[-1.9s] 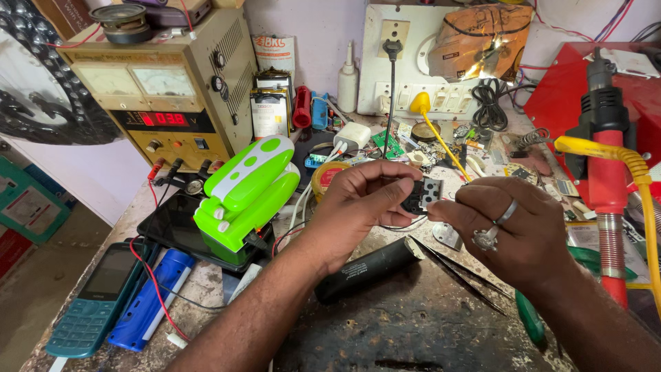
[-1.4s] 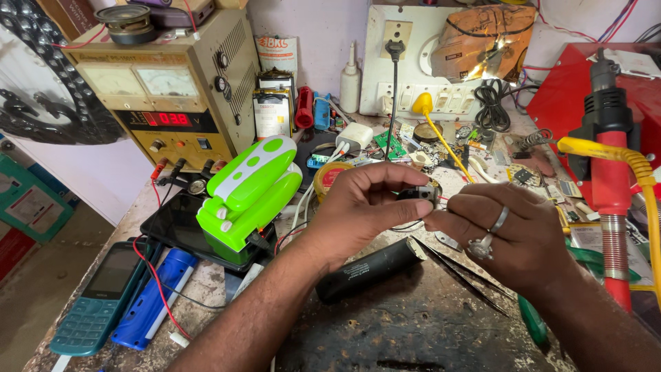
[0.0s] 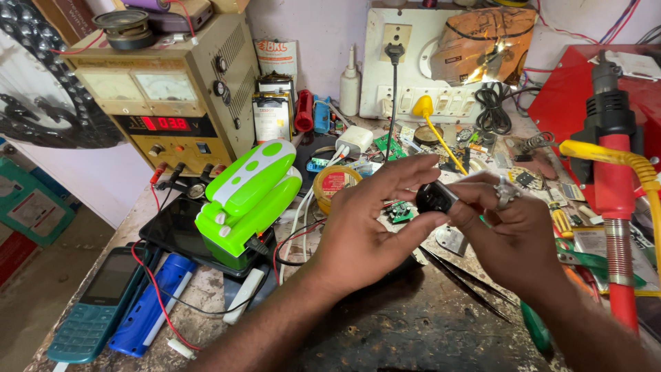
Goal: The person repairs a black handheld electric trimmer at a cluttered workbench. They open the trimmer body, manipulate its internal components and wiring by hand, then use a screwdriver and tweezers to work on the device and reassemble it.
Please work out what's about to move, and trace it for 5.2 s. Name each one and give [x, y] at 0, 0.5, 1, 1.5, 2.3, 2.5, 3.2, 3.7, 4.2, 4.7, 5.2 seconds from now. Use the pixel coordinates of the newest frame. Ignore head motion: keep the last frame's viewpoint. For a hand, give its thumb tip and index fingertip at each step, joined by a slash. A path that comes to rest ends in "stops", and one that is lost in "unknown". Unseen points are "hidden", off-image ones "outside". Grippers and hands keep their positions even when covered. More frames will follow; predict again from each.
black trimmer body: [384, 273] [384, 273] [384, 273] [384, 273] [384, 273] [384, 273] [384, 273] [384, 273] [384, 273] [398, 232] [412, 209]
black plastic trimmer head cap: [435, 197] [434, 193] [435, 197] [438, 201] [440, 199] [420, 207] [398, 194] [410, 201] [424, 209] [435, 196] [457, 177]
left hand: [440, 223]/[429, 159] [433, 217]/[429, 166] [425, 218]/[428, 173] [418, 210]/[430, 180] [413, 212]/[418, 190] [412, 207]/[413, 188] [404, 207]/[399, 178] [413, 215]/[404, 200] [424, 233]/[427, 196] [409, 256]/[390, 218] [433, 233]/[414, 194]
right hand: [453, 213]/[445, 201] [469, 202]/[452, 193] [472, 200]/[450, 196] [476, 200]/[454, 192] [457, 187]/[447, 193] [436, 198]/[427, 204] [435, 220]/[434, 230] [439, 223]/[442, 217] [444, 205]/[431, 197] [458, 197]/[448, 181] [478, 189]/[474, 165]

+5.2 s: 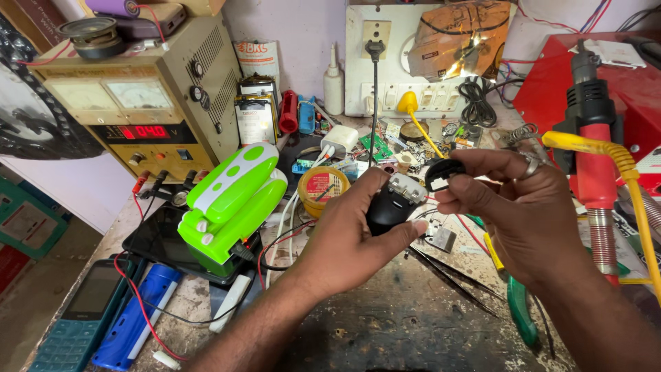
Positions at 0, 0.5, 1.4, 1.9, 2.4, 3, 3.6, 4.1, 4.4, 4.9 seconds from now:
black trimmer body: [390, 210] [396, 212] [396, 221] [399, 219] [402, 225] [402, 228] [403, 246] [401, 219] [397, 209] [395, 211]
black plastic trimmer head cap: [443, 173] [452, 183] [423, 213] [428, 210] [429, 217] [429, 222] [431, 239] [421, 212] [419, 197] [422, 199]
left hand: [420, 231]/[400, 192] [427, 233]/[408, 186] [446, 241]/[406, 205] [440, 233]/[411, 202] [436, 240]/[408, 209] [432, 248]/[404, 163] [441, 252]/[425, 162] [437, 237]/[418, 172] [409, 227]/[406, 173] [413, 236]/[403, 187]
right hand: [463, 184]/[460, 160] [468, 190]/[460, 171] [442, 212]/[440, 197] [446, 213]/[443, 196] [451, 220]/[444, 202] [443, 230]/[428, 206] [444, 251]/[430, 226] [434, 213]/[436, 197] [422, 223]/[434, 178] [427, 231]/[428, 182]

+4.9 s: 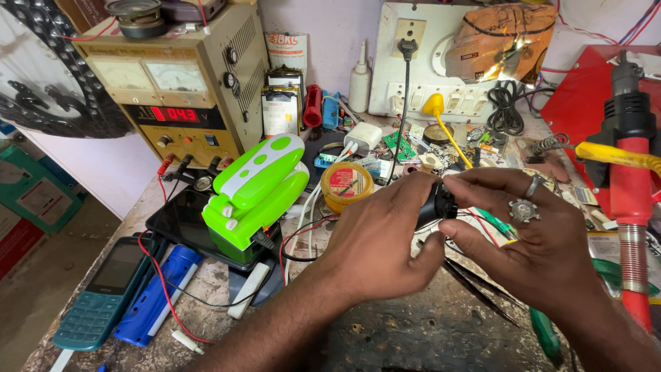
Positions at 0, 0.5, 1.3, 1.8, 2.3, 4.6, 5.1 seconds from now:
black trimmer body: [428, 209] [423, 215] [391, 173] [405, 172] [410, 158] hidden hidden
left hand: [433, 238]/[426, 188] [430, 227]/[446, 194] [396, 170]/[401, 152] [410, 171]/[414, 155] [416, 159]/[418, 139] unknown
right hand: [447, 234]/[453, 185] [442, 245]/[482, 175] [448, 200]/[445, 174] outside [492, 319]/[502, 293] [495, 297]/[506, 283] [501, 298]/[510, 286]

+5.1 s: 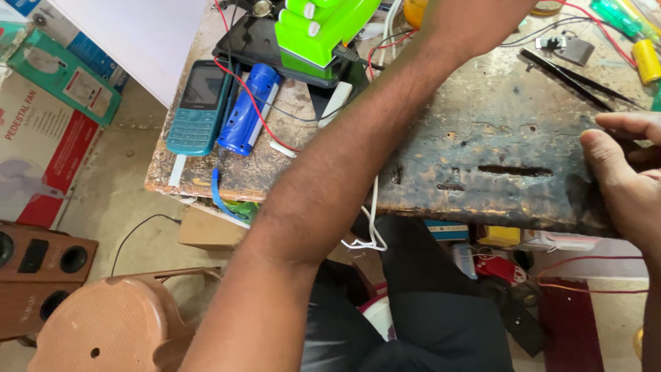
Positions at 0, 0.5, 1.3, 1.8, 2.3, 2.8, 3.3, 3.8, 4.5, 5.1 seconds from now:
black trimmer body: hidden outside outside outside outside outside outside outside outside [514, 0]
right hand: [586, 134]/[600, 121] [578, 149]/[586, 142] [554, 169]/[574, 147] [564, 151]/[586, 134] [567, 150]/[589, 139] [564, 151]/[587, 137] [567, 149]/[590, 138] [560, 155]/[581, 136] [539, 159]/[565, 141] [537, 162]/[561, 143]

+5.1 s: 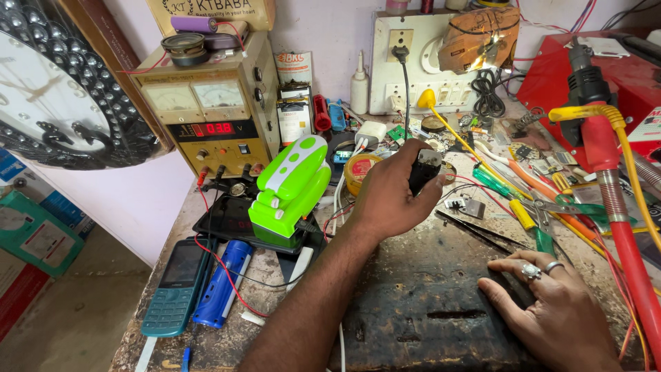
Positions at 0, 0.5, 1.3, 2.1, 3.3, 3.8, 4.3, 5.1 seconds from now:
black trimmer body: [423, 173] [422, 173] [428, 171] [439, 172] [395, 185] [402, 168] [434, 178] [431, 193]
black plastic trimmer head cap: hidden hidden hidden hidden [453, 155] [452, 156] [445, 167] [437, 186]
left hand: [441, 181]/[427, 149] [441, 181]/[425, 148] [449, 177]/[433, 144] [459, 180]/[444, 144] [436, 166]/[424, 147] [428, 175]/[417, 144] [443, 198]/[449, 150] [433, 203]/[430, 112]
right hand: [482, 285]/[495, 266] [484, 285]/[497, 265] [448, 251]/[449, 235] [385, 145]/[386, 147] [487, 156]/[460, 150] [472, 176]/[468, 163] [455, 198]/[462, 180] [456, 202]/[463, 174]

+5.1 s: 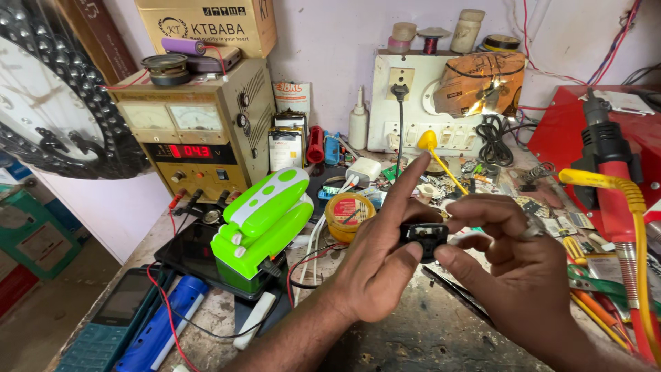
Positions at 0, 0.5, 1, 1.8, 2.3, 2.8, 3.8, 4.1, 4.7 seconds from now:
black trimmer body: [415, 246] [419, 254] [422, 254] [423, 252] [422, 243] [427, 231] [417, 265] [412, 273] [427, 239]
black plastic trimmer head cap: [424, 238] [431, 249] [429, 247] [432, 244] [433, 235] [442, 223] [436, 206] [429, 211] [427, 211]
left hand: [416, 258]/[420, 155] [419, 267]/[414, 157] [414, 263]/[419, 170] [427, 253]/[412, 170] [426, 242]/[386, 163] [443, 244]/[439, 186] [428, 209]/[444, 204] [416, 205]/[435, 215] [421, 213]/[427, 211]
right hand: [447, 258]/[457, 226] [449, 265]/[431, 233] [450, 260]/[427, 232] [454, 261]/[438, 223] [439, 264]/[430, 217] [449, 250]/[439, 227] [452, 222]/[432, 207] [451, 219]/[434, 208] [441, 231]/[429, 209]

